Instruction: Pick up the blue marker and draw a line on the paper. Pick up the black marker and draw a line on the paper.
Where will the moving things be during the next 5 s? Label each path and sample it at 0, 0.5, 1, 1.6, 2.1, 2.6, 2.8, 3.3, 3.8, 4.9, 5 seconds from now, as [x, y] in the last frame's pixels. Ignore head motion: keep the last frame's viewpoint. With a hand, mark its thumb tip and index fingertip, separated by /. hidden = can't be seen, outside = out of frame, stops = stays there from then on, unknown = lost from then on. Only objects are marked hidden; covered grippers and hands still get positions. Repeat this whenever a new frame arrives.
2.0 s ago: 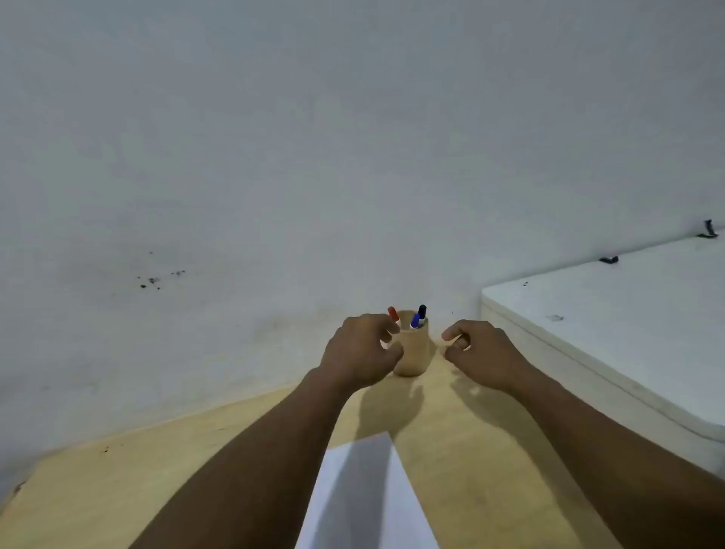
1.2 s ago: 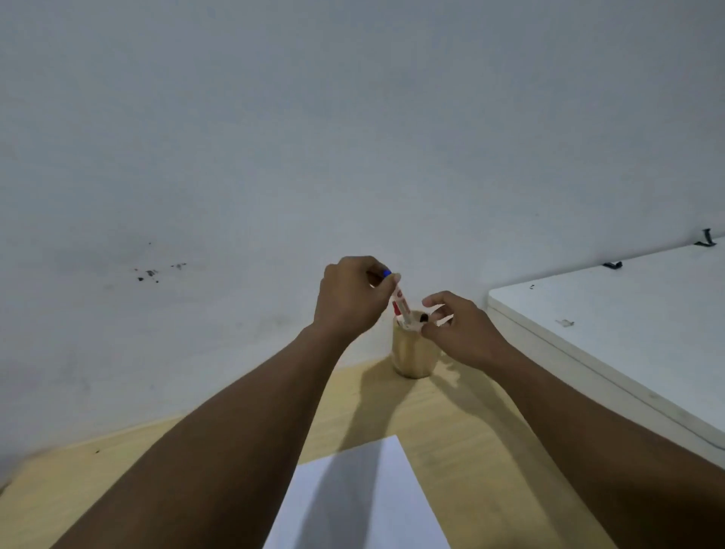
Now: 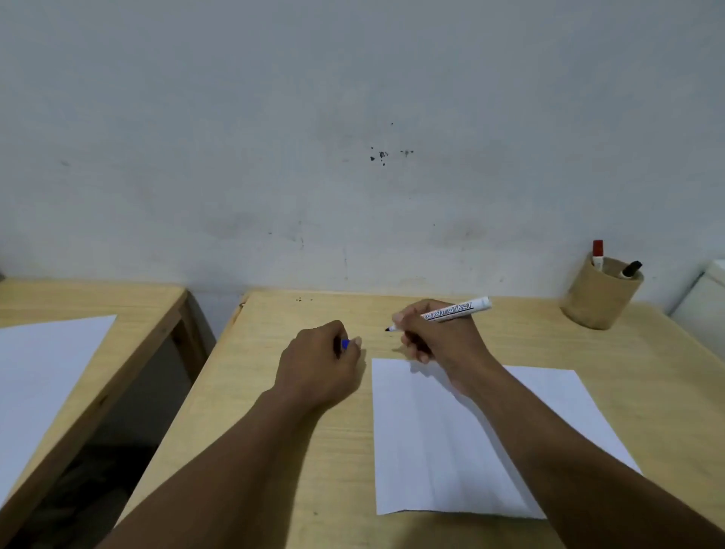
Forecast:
blue marker: [442, 314] [419, 341] [418, 344] [452, 313] [522, 299] [572, 302] [604, 275] [610, 239] [622, 270] stops
black marker: [630, 271] [630, 271] [630, 271] [630, 271] [630, 271] [630, 271] [630, 271] [625, 270] [680, 235] [455, 239] [449, 250]
blue marker cap: [344, 344] [350, 353] [360, 351] [357, 341] [450, 285] [516, 282] [549, 256] [591, 208] [624, 267] stops
black marker cap: [632, 268] [632, 268] [632, 268] [632, 268] [632, 268] [632, 268] [632, 268] [627, 270] [720, 204] [419, 206] [405, 224]
left hand: [357, 338]/[341, 355] [354, 361]/[347, 360] [361, 374]/[353, 338] [365, 345]/[360, 348] [448, 280]/[454, 284] [519, 280]/[523, 286] [548, 255]/[556, 261] [597, 213]/[601, 216] [648, 264]/[641, 236] [430, 210]/[423, 215] [412, 211]/[405, 216]
right hand: [398, 319]/[402, 323] [375, 347]/[391, 357] [376, 354]/[390, 361] [414, 295]/[416, 310] [509, 287]/[504, 297] [565, 286]/[556, 297] [637, 263]/[589, 283] [621, 270]/[618, 268] [718, 195]/[712, 212] [495, 264]/[488, 266] [492, 268]/[484, 270]

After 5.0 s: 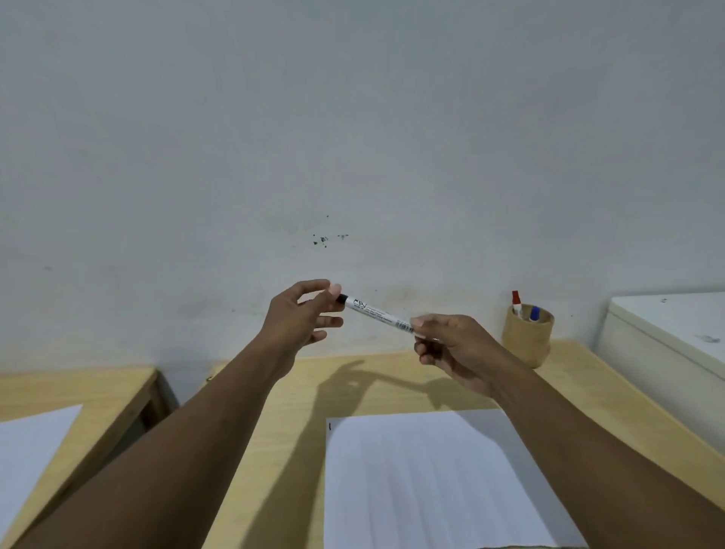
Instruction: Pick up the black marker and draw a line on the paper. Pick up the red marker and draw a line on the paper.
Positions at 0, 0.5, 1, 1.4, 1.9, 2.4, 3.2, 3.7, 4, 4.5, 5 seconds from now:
black marker: [378, 315] [399, 346] [388, 369] [373, 398] [371, 400] [436, 351] [519, 348] [537, 331] [570, 294] [531, 313] [531, 313]
red marker: [517, 304] [517, 304] [517, 304] [517, 304] [517, 304] [517, 304] [517, 304] [517, 304] [517, 304] [519, 304] [481, 275]
black marker cap: [339, 298] [353, 350] [306, 413] [298, 420] [298, 414] [360, 352] [469, 336] [546, 298] [587, 278] [531, 311] [531, 311]
red marker cap: [515, 298] [515, 298] [515, 298] [515, 298] [515, 298] [515, 298] [515, 298] [515, 298] [515, 298] [489, 281] [452, 257]
left hand: [340, 288]/[338, 291] [351, 338]/[351, 357] [302, 403]/[303, 411] [317, 418]/[315, 421] [317, 414]/[315, 419] [357, 349]/[359, 352] [476, 328]/[470, 339] [527, 289]/[519, 291] [505, 296]/[502, 276] [518, 288]/[516, 287] [455, 243]/[450, 257]
right hand: [411, 327]/[406, 330] [372, 329]/[371, 344] [353, 378]/[355, 383] [337, 411]/[344, 416] [335, 411]/[343, 417] [422, 347]/[414, 352] [516, 334]/[499, 345] [539, 340]/[535, 333] [561, 300]/[567, 298] [548, 312]/[544, 298] [480, 285]/[480, 279]

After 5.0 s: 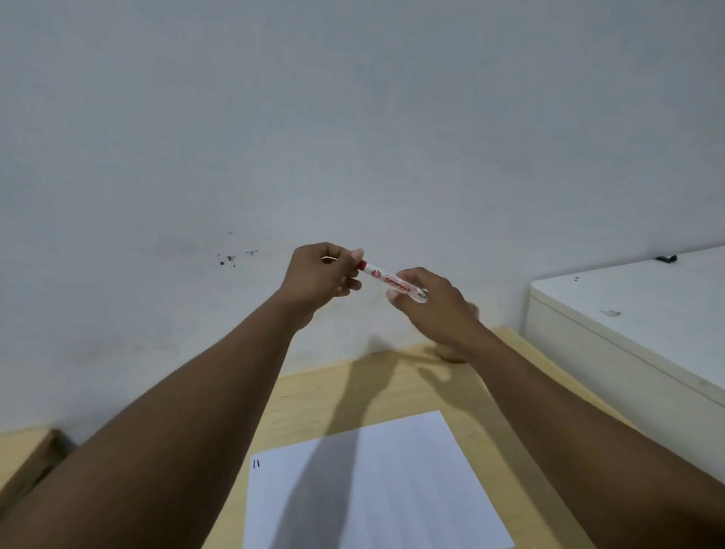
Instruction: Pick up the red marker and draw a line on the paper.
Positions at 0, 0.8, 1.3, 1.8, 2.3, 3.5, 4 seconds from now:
red marker: [392, 281] [282, 384] [308, 420] [297, 430] [311, 409] [424, 341] [435, 271]
red marker cap: [360, 265] [200, 415] [230, 462] [232, 463] [229, 460] [381, 334] [412, 259]
left hand: [360, 251]/[357, 265] [190, 400]/[192, 431] [242, 461]/[229, 468] [233, 474]/[232, 455] [233, 463]/[236, 463] [378, 326]/[381, 333] [416, 256]/[417, 261]
right hand: [391, 291]/[394, 284] [258, 386]/[249, 392] [276, 442]/[276, 446] [267, 458]/[266, 460] [276, 423]/[276, 430] [414, 318]/[398, 339] [473, 322]/[471, 318]

